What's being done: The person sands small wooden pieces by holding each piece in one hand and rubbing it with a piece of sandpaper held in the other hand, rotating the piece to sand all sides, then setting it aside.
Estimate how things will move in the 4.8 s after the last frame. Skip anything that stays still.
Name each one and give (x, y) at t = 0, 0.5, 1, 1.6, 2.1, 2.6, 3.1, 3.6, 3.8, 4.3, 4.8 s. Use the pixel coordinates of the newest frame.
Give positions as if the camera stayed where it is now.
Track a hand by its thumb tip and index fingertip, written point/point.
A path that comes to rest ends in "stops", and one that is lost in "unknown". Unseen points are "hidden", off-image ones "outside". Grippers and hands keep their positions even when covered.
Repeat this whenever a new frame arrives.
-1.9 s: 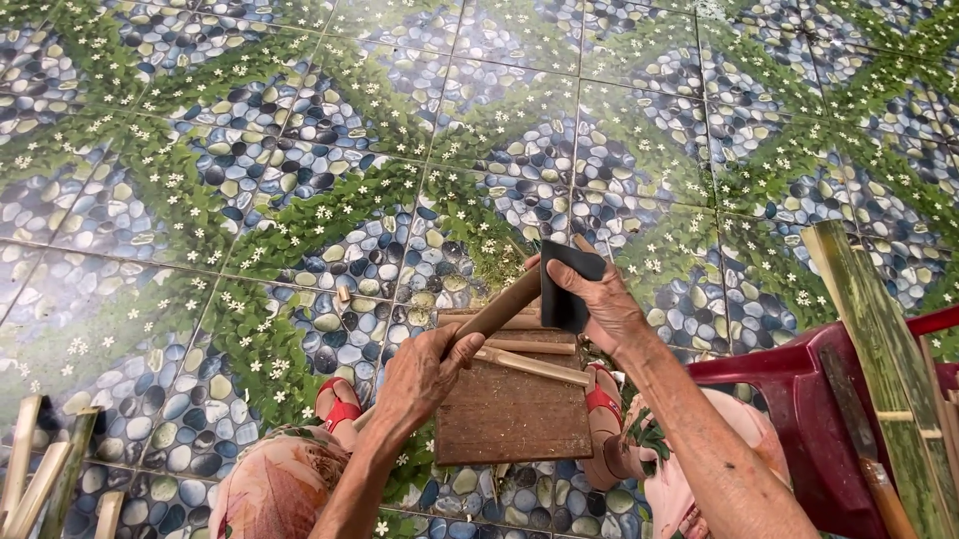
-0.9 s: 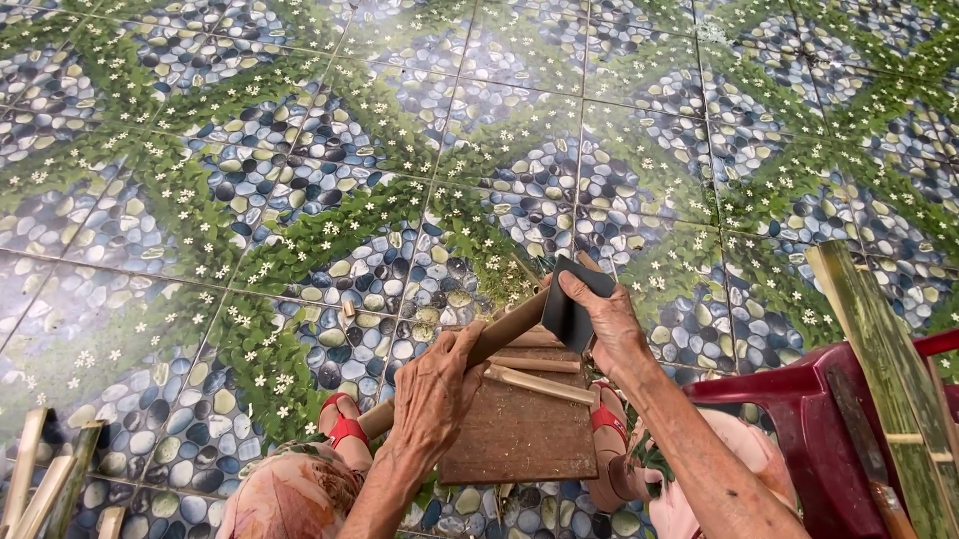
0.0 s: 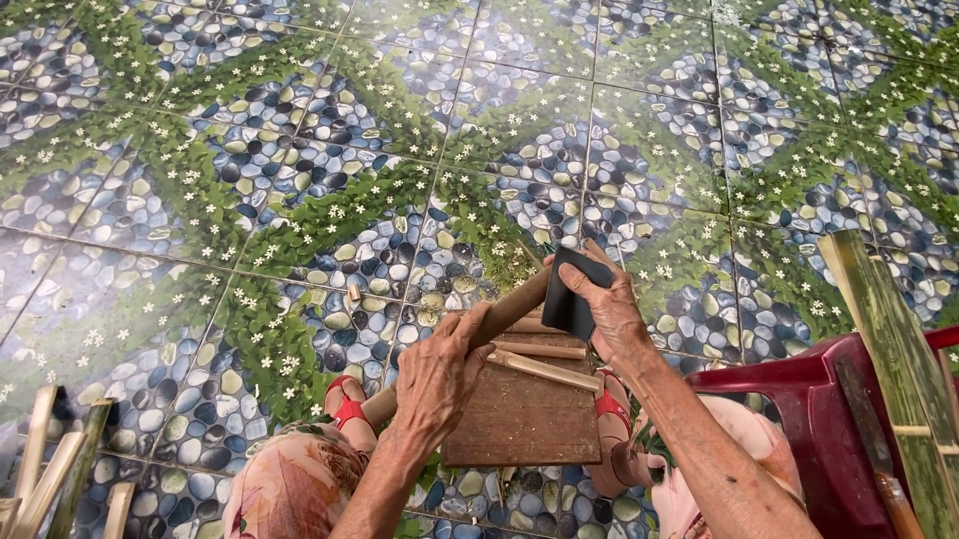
left hand: (489, 340)/(487, 299) (486, 343)/(482, 299) (489, 339)/(486, 301) (479, 324)/(471, 331) (498, 344)/(472, 340) (491, 337)/(490, 281) (482, 328)/(480, 322) (490, 335)/(478, 364) (492, 338)/(482, 367) (496, 336)/(488, 358) (505, 332)/(494, 354)
right hand: (559, 258)/(556, 259) (561, 258)/(565, 248) (570, 251)/(560, 245) (571, 260)/(561, 251) (576, 276)/(587, 239) (581, 271)/(579, 237) (574, 274)/(571, 257) (548, 277)/(540, 277) (540, 284)/(528, 269) (547, 275)/(533, 264) (554, 255)/(541, 269)

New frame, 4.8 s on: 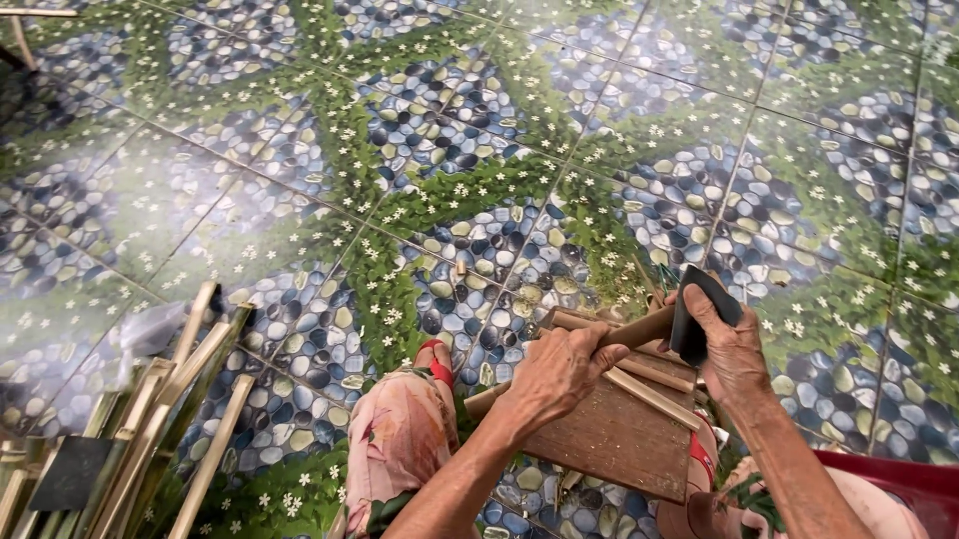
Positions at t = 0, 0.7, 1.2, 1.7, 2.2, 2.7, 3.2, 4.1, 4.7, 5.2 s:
split bamboo strip: (584, 355) (581, 349) (586, 342) (585, 342) (582, 345) (571, 352) (578, 346) (559, 354) (547, 355) (547, 355)
folded black sandpaper: (698, 313) (657, 328) (699, 320) (682, 329) (688, 327) (679, 324) (672, 324) (666, 332) (655, 334) (658, 331)
left hand: (625, 344)/(605, 362) (618, 341)/(601, 357) (612, 341)/(593, 349) (612, 348)/(593, 349) (612, 346)/(598, 353) (606, 351)/(589, 357) (610, 342)/(595, 346) (600, 348)/(583, 347) (595, 345)/(573, 343) (592, 344)/(573, 343)
right hand: (692, 285)/(671, 295) (631, 308)/(642, 291) (692, 288)/(681, 284) (668, 305)/(671, 298) (666, 303)/(675, 300) (664, 301)/(672, 302) (644, 291)/(653, 287) (651, 321)/(652, 311) (637, 327)/(642, 312) (647, 319)/(647, 315)

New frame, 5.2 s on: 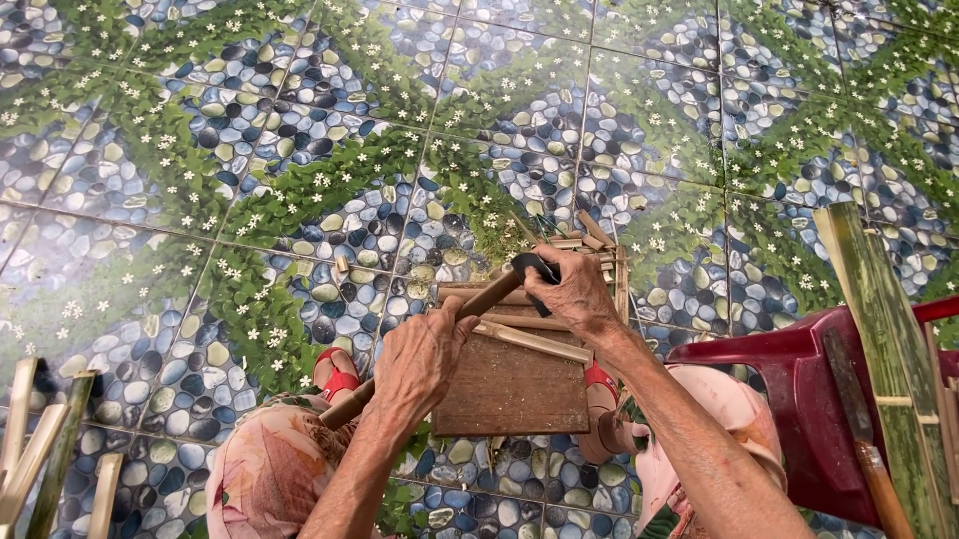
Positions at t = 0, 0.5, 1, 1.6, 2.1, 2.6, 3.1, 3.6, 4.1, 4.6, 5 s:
split bamboo strip: (435, 337) (444, 330) (447, 326) (457, 325) (455, 317) (450, 320) (452, 332) (460, 331) (458, 333) (439, 349) (431, 324)
folded black sandpaper: (536, 280) (537, 276) (569, 267) (561, 274) (564, 273) (561, 282) (547, 286) (538, 281) (525, 287) (522, 289) (470, 416)
left hand: (474, 314)/(459, 315) (489, 307)/(473, 308) (480, 313)/(472, 319) (484, 328)/(478, 287) (482, 310)/(484, 261) (473, 310)/(472, 312) (479, 320)/(472, 342) (486, 317)/(480, 336) (480, 313)/(480, 331) (451, 287)/(472, 304) (395, 275)/(408, 260)
right hand: (524, 272)/(523, 268) (505, 258)/(515, 247) (551, 236)/(545, 232) (541, 248)/(535, 246) (546, 246)/(532, 244) (544, 261)/(541, 261) (526, 265)/(527, 261) (523, 255)/(523, 260) (500, 266)/(503, 265) (501, 269)/(494, 264) (449, 409)/(444, 408)

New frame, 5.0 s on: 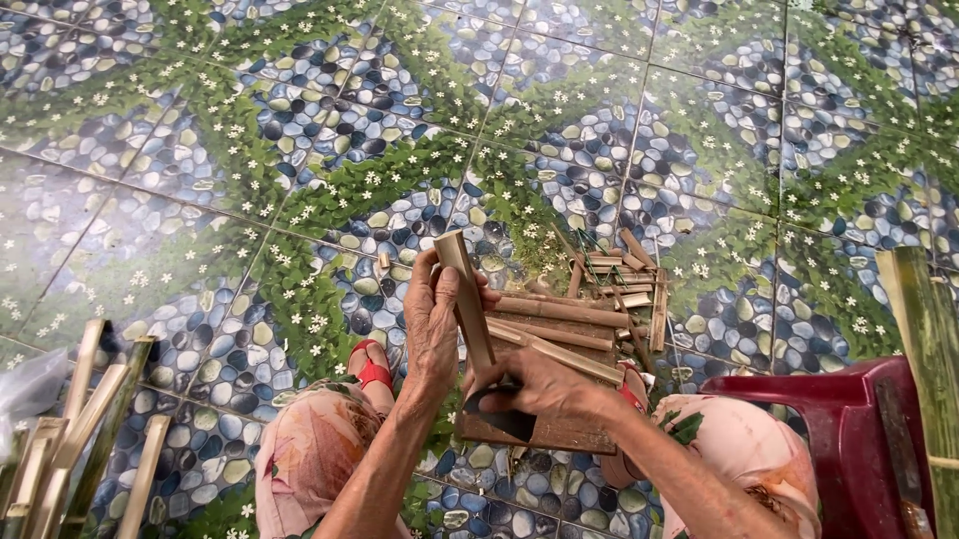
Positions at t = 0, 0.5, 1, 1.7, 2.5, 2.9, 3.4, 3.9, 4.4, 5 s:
split bamboo strip: (472, 317) (477, 318) (481, 317) (595, 249) (545, 276) (532, 290) (494, 323) (500, 381) (504, 344) (509, 339)
folded black sandpaper: (502, 412) (500, 409) (503, 405) (574, 288) (559, 307) (556, 309) (564, 300) (556, 304) (569, 297) (573, 301)
left hand: (444, 266)/(457, 253) (464, 270)/(464, 240) (464, 269)/(464, 247) (517, 303)/(527, 300) (527, 311)/(532, 306) (534, 323)/(540, 311) (504, 288)/(507, 282) (529, 304)/(526, 299) (530, 316)/(538, 306) (539, 325)/(538, 328)
right hand: (482, 403)/(476, 402) (482, 407)/(477, 402) (486, 404)/(478, 400) (564, 259)/(557, 246) (533, 282)/(529, 272) (537, 280)/(536, 289) (547, 273)/(544, 265) (530, 285)/(538, 281) (568, 268)/(554, 272) (555, 283)/(555, 284)

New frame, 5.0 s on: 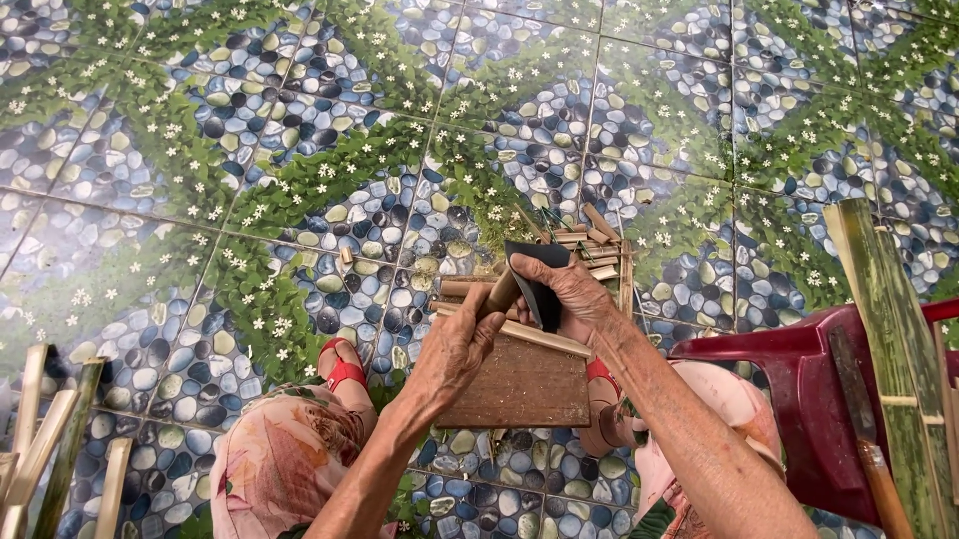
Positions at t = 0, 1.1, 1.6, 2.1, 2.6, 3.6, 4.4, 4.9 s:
split bamboo strip: (474, 326) (474, 327) (474, 325) (469, 323) (468, 323) (454, 312) (477, 334) (491, 338)
folded black sandpaper: (538, 281) (540, 281) (537, 282) (533, 287) (528, 287) (554, 266) (552, 263) (560, 260)
left hand: (503, 309)/(502, 312) (499, 304)/(500, 311) (499, 304)/(503, 308) (492, 306)/(492, 308) (492, 308)/(488, 306) (475, 303)/(468, 274) (492, 314)/(508, 314) (509, 322)/(518, 313)
right hand: (518, 265)/(519, 266) (509, 260)/(515, 262) (511, 258)/(514, 262) (507, 265)/(514, 269) (505, 263)/(511, 269) (542, 232)/(538, 234) stops

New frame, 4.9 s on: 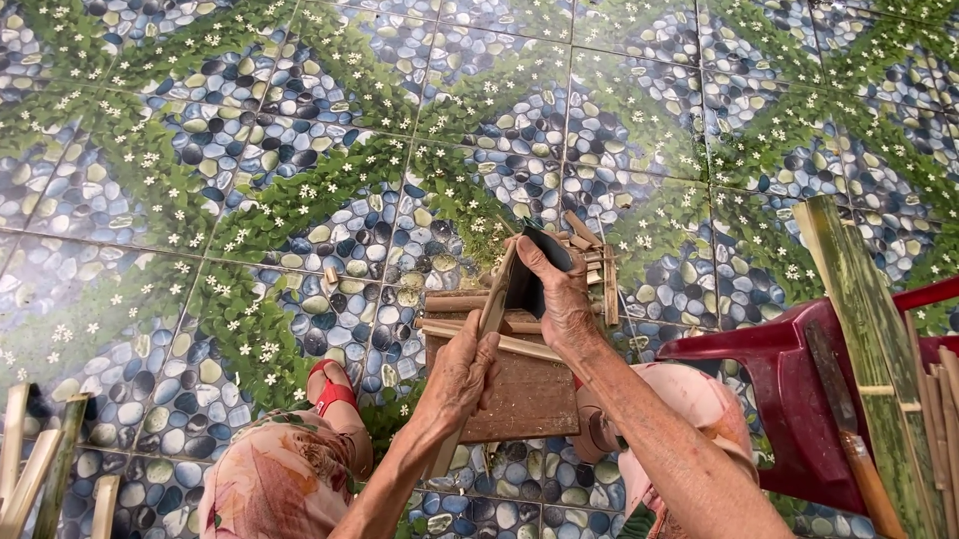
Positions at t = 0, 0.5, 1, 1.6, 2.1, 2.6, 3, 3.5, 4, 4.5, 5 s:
split bamboo strip: (474, 352) (462, 341) (456, 334) (450, 336) (445, 335) (441, 330) (440, 332) (442, 331) (434, 329) (443, 329) (448, 332)
folded black sandpaper: (536, 271) (543, 275) (556, 273) (551, 282) (550, 283) (547, 277) (547, 279) (546, 279) (543, 283) (537, 282) (536, 279)
left hand: (490, 335)/(499, 325) (477, 333)/(484, 328) (465, 337)/(476, 328) (457, 337)/(463, 322) (454, 339)/(453, 326) (450, 333)/(455, 318) (450, 329)/(458, 318) (465, 327)/(455, 347) (458, 321)/(460, 286) (454, 319)/(465, 339) (459, 321)/(470, 339)
right hand: (520, 240)/(515, 244) (514, 238)/(508, 236) (537, 235)/(524, 235) (524, 251)/(516, 252) (530, 256)/(515, 254) (530, 260)/(512, 248) (523, 259)/(511, 253) (524, 251)/(512, 247) (521, 254)/(505, 252) (519, 259)/(513, 254) (518, 246)/(511, 249)

